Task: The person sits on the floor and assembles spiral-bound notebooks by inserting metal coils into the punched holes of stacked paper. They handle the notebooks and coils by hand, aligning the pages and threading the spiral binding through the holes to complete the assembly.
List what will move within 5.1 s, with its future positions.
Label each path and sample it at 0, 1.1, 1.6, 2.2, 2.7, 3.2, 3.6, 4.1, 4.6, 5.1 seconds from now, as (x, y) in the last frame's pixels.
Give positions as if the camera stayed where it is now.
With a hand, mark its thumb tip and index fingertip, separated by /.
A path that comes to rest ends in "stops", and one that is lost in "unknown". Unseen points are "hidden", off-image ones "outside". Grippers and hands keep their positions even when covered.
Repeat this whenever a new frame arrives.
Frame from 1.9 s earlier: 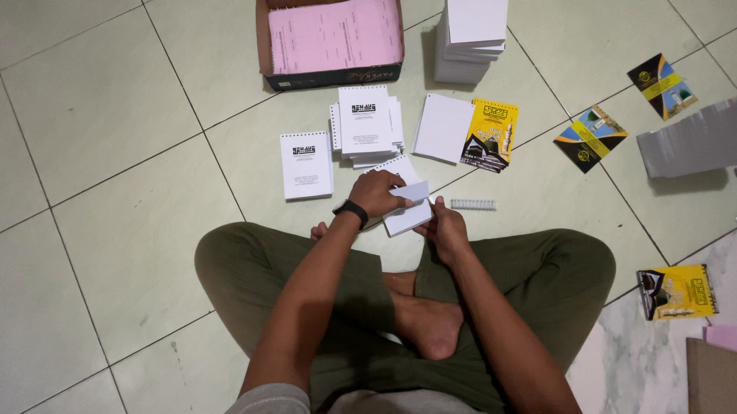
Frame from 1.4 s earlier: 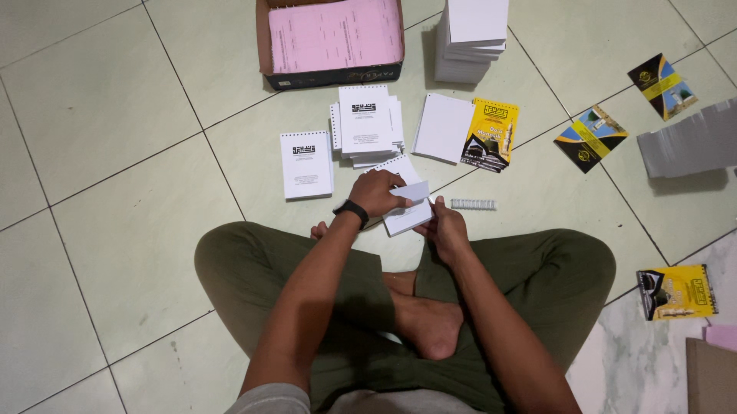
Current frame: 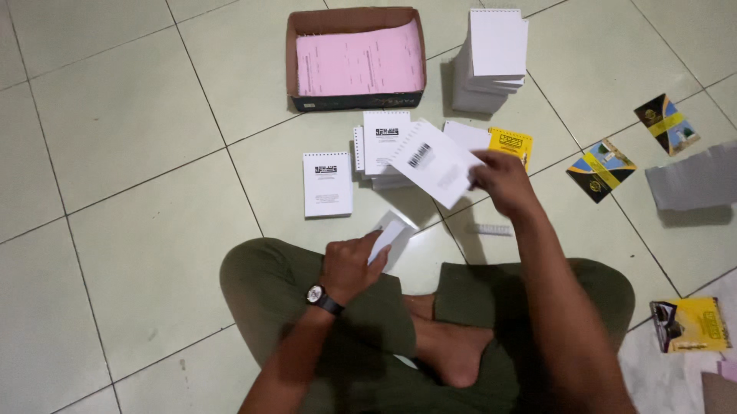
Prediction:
white punched page stack with logo: (390, 238) (382, 217) (416, 212) (430, 219) stops
white punched page stack with logo: (435, 163) (389, 137) stops
left hand: (389, 247)/(381, 233) (394, 237)/(387, 222) (439, 236)/(433, 222) (438, 218)/(429, 215) stops
right hand: (473, 171)/(466, 152) (431, 225)/(409, 230) (465, 207)/(438, 222) (472, 211)/(441, 218) (474, 210)/(444, 219) (475, 209)/(448, 218) stops

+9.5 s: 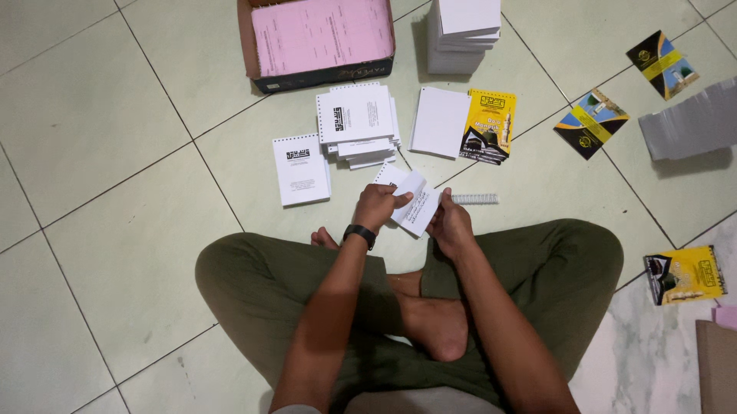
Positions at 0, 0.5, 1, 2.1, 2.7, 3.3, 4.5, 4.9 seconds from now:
white punched page stack with logo: (408, 199) (408, 198) (409, 199) (408, 199) (409, 201) (330, 200) (289, 202) (299, 204)
white punched page stack with logo: hidden hidden hidden hidden hidden (414, 200) (356, 110) (354, 112)
left hand: (408, 198)/(403, 193) (406, 198)/(400, 191) (406, 199)/(403, 194) (407, 195)/(402, 195) (411, 198)/(408, 197) (313, 211)/(306, 199) (274, 213)/(268, 205) (284, 212)/(277, 204)
right hand: (445, 182)/(430, 199) (446, 184)/(430, 202) (446, 181)/(430, 200) (446, 184)/(429, 200) (431, 200)/(433, 198) (447, 216)/(440, 194) (367, 130)/(373, 132) (362, 130)/(369, 131)

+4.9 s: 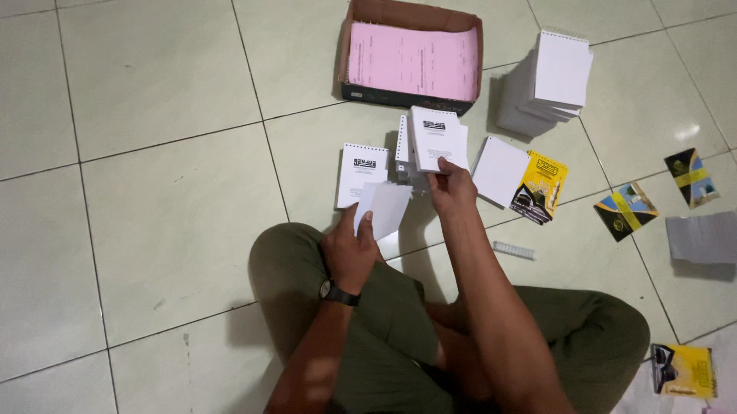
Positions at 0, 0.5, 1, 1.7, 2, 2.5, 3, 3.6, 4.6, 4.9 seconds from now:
white punched page stack with logo: (382, 209) (421, 229) (461, 230) (447, 250) (448, 250) (444, 249) stops
left hand: (368, 213)/(360, 203) (416, 256)/(417, 254) (450, 232)/(446, 216) (430, 187)/(455, 157) (427, 171)/(433, 165) (441, 155)/(434, 151) (440, 156)/(434, 154) (438, 159)/(430, 154) (435, 155)/(428, 148) (437, 154)/(436, 152)
right hand: (440, 157)/(442, 160) (476, 201)/(421, 226) (466, 246)/(469, 229) (454, 259)/(459, 255) (455, 261)/(459, 259) (449, 260)/(454, 257) (447, 261)/(450, 257) (448, 261)/(450, 258) (451, 263)/(447, 253) (451, 263)/(446, 253)

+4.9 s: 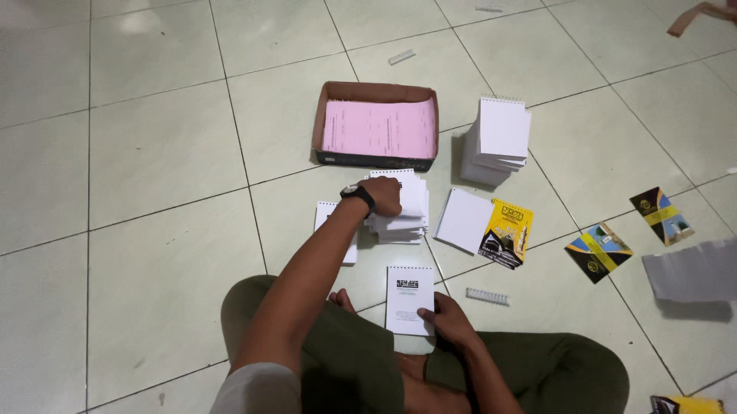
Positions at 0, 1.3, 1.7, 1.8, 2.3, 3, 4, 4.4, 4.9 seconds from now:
white punched page stack with logo: (410, 300) (397, 187) (399, 196) stops
white punched page stack with logo: (335, 231) (335, 231) (335, 231) (335, 231) (334, 231) (328, 234) (269, 204) (363, 298) (419, 330)
white pages with printed text: hidden hidden hidden hidden hidden hidden (338, 245) (419, 274) (468, 314)
left hand: (390, 208)/(391, 206) (374, 197)/(360, 194) (348, 224)/(342, 211) (337, 259)/(341, 233) (338, 224)/(310, 217) (326, 234)/(314, 221) (258, 211)/(261, 195) (350, 301)/(349, 266) (402, 335)/(399, 299)
right hand: (420, 311)/(417, 301) (418, 185)/(426, 167) (433, 194)/(447, 186) (412, 227)/(418, 223) (343, 246)/(357, 239) (352, 247)/(358, 240) (335, 268)/(347, 249) (413, 302)/(418, 289) (461, 348)/(455, 314)

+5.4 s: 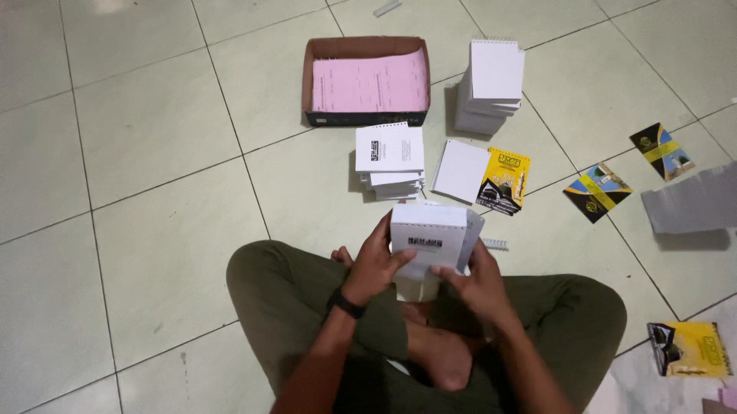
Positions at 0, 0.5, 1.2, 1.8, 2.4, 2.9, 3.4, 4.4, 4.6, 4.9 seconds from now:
white punched page stack with logo: (431, 239) (417, 224) (418, 226) (417, 226) (418, 225) (420, 226) (412, 231) stops
left hand: (417, 250)/(402, 203) (401, 239)/(398, 209) (408, 242)/(400, 217) (409, 240)/(403, 220) (408, 240)/(398, 218) (410, 238)/(397, 220) (413, 230)/(402, 233) (414, 249)/(411, 235) (416, 243)/(414, 229) (418, 242)/(415, 228)
right hand: (434, 274)/(450, 240) (417, 247)/(424, 221) (412, 244)/(446, 199) (426, 242)/(438, 215) (427, 239)/(435, 219) (432, 232)/(437, 215) (426, 241)/(431, 224) (453, 223)/(431, 237) (449, 223)/(431, 239) (447, 225)/(431, 241)

